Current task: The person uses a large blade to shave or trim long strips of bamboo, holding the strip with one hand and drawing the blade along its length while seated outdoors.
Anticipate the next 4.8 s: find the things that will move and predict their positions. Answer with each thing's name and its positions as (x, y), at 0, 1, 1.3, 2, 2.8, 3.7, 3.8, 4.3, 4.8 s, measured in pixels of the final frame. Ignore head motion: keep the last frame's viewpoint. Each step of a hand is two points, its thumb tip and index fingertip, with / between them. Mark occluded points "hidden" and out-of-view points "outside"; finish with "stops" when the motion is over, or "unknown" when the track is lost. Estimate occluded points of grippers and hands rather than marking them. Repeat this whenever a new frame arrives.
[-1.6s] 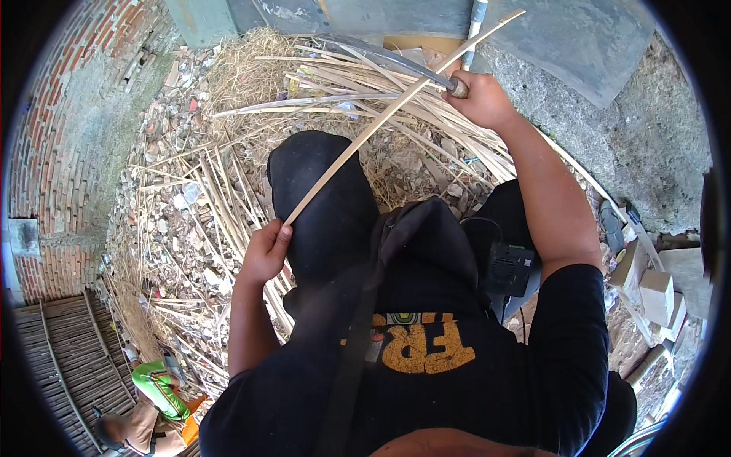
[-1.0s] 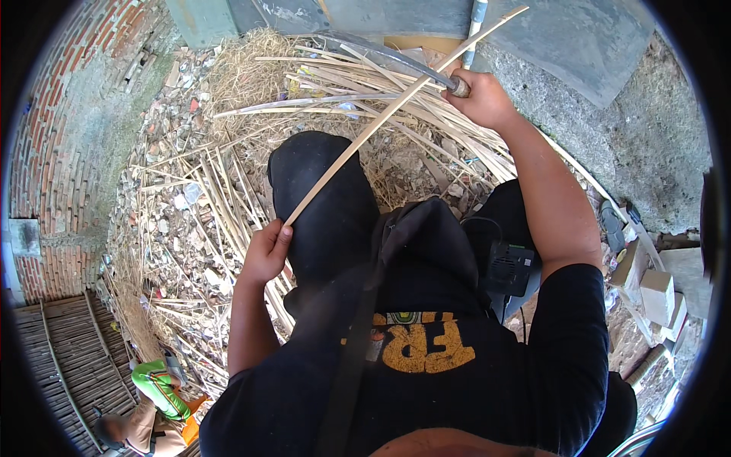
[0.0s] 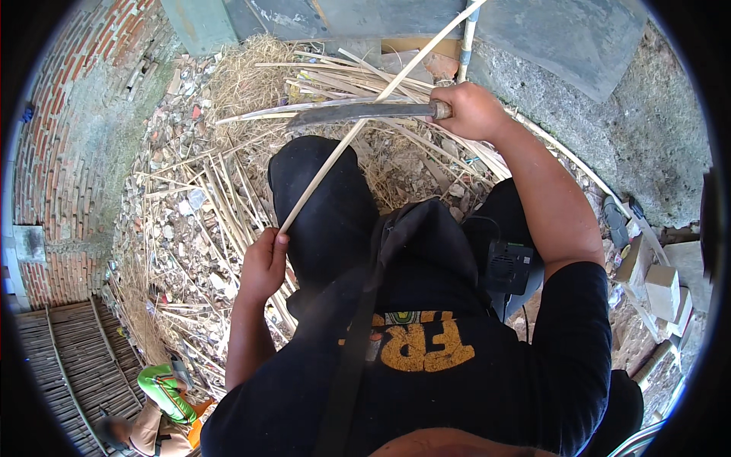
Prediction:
long thin bamboo strip: (346, 142) (356, 156) (358, 151) (354, 146) (360, 161) (356, 150) (356, 150) (343, 139) (351, 144)
large curved machete: (370, 110) (378, 88) (393, 76) (392, 79) (387, 94) (381, 75) (379, 74) (372, 103) (369, 96)
right hand: (436, 120)/(439, 109) (440, 114)/(445, 103) (442, 105)/(448, 95) (446, 109)/(447, 100) (449, 119)/(443, 103) (464, 92)/(457, 72) (463, 88)/(456, 69) (453, 106)/(447, 92) (437, 116)/(438, 108)

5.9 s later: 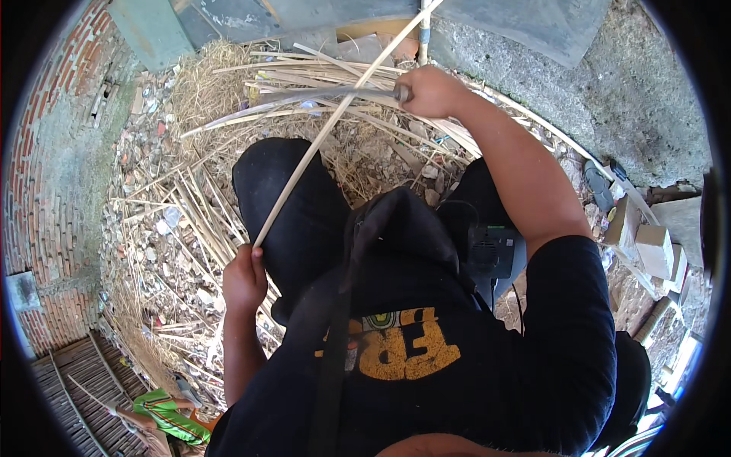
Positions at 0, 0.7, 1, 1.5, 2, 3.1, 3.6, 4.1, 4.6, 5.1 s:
large curved machete: (331, 91) (351, 64) (360, 65) (380, 49) (374, 40) (321, 94) (339, 55) (315, 93) (336, 82) (355, 67)
left hand: (257, 248)/(254, 261) (260, 246)/(254, 257) (260, 243)/(255, 254) (259, 242)/(254, 252) (256, 243)/(252, 253) (259, 264)/(251, 277) (257, 262)/(250, 270) (259, 262)/(258, 272) (261, 261)/(255, 267) (262, 260)/(256, 265)
right hand: (407, 104)/(408, 95) (406, 91)/(407, 80) (412, 88)/(411, 80) (418, 80)/(420, 73) (427, 75)/(424, 67) (405, 94)/(398, 85) (405, 79)/(409, 68) (395, 99)/(396, 88) (397, 100)/(402, 90) (410, 89)/(413, 79)

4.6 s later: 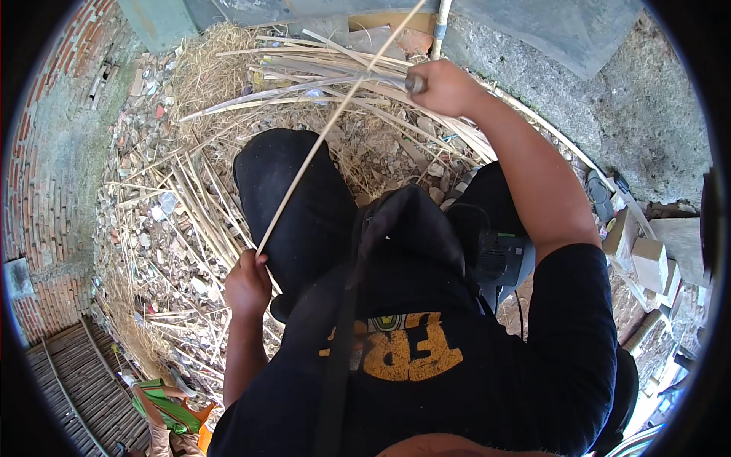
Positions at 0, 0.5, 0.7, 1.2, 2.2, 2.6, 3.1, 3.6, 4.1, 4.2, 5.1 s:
long thin bamboo strip: (316, 145) (319, 142) (318, 146) (328, 152) (328, 143) (321, 138) (323, 140) (325, 139) (312, 135) (318, 131) (327, 135)
large curved machete: (348, 72) (369, 58) (334, 87) (334, 102) (346, 70) (333, 70) (324, 106) (331, 101) (343, 81) (376, 21) (360, 54)
right hand: (412, 96)/(416, 86) (425, 86)/(428, 75) (418, 105)/(421, 95) (418, 107)/(419, 97) (416, 99)/(412, 90) (407, 101)/(406, 93) (410, 100)/(408, 92) (416, 93)/(414, 85) (410, 96)/(408, 87) (428, 74)/(427, 66) (419, 89)/(419, 80)

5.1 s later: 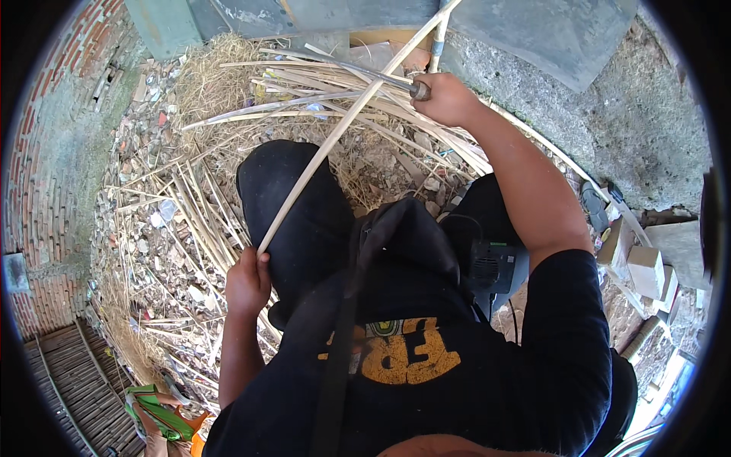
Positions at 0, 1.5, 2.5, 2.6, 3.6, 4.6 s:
large curved machete: (360, 69) (364, 71) (366, 59) (362, 61) (366, 48) (353, 54)
left hand: (265, 253)/(258, 261) (266, 250)/(257, 260) (253, 255)/(247, 268) (251, 257)/(246, 269) (250, 262)/(245, 270) (264, 261)/(249, 253)
right hand: (416, 102)/(416, 94) (416, 106)/(414, 98) (432, 86)/(437, 73) (431, 88)/(434, 74) (416, 92)/(428, 78) (412, 96)/(424, 83)

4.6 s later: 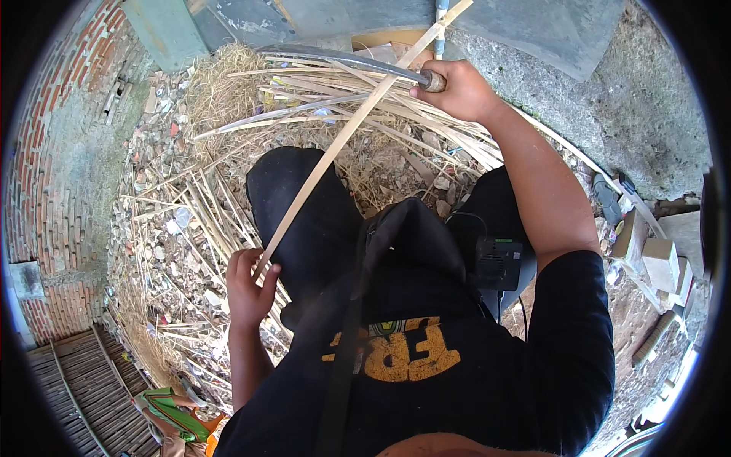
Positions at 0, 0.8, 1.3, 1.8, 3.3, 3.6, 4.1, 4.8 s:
large curved machete: (352, 58) (347, 93) (333, 109) (353, 80) (332, 118) (330, 106) (323, 121) (331, 103)
left hand: (275, 262)/(261, 255) (271, 250)/(271, 262) (271, 250)/(269, 262) (271, 245)/(269, 262) (272, 257)/(269, 275) (274, 256)/(272, 275) (277, 255)/(272, 273) (280, 254)/(275, 270)
right hand: (412, 96)/(424, 82) (413, 111)/(422, 101) (405, 118)/(410, 106) (409, 103)/(411, 95) (410, 116)/(407, 107) (406, 119)/(402, 110) (397, 121)/(401, 112) (408, 112)/(408, 104)

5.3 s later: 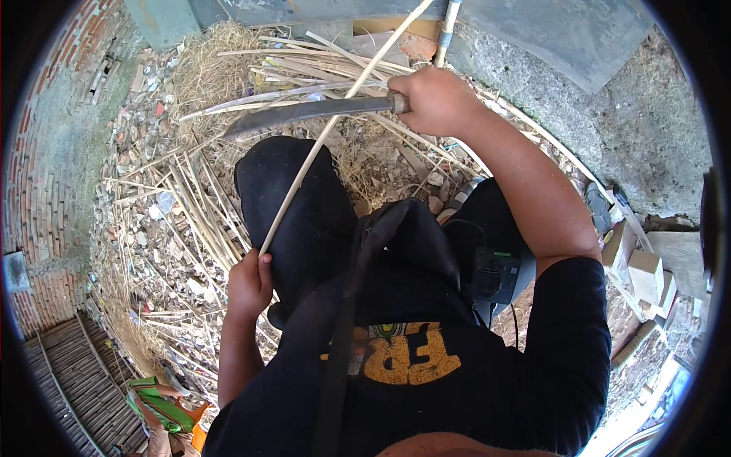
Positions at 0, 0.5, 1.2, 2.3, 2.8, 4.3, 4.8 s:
large curved machete: (318, 109) (349, 54) (326, 102) (392, 42) (372, 59) stops
left hand: (267, 252)/(263, 267) (267, 246)/(263, 259) (266, 248)/(259, 261) (248, 276)/(245, 277) (248, 274)/(247, 268) (251, 269)/(250, 269) (253, 269)/(248, 264)
right hand: (408, 109)/(404, 99) (418, 87)/(413, 78) (412, 109)/(412, 98) (454, 74)/(463, 63) (447, 84)/(449, 70) (444, 87)/(448, 72) (444, 90)/(448, 73)

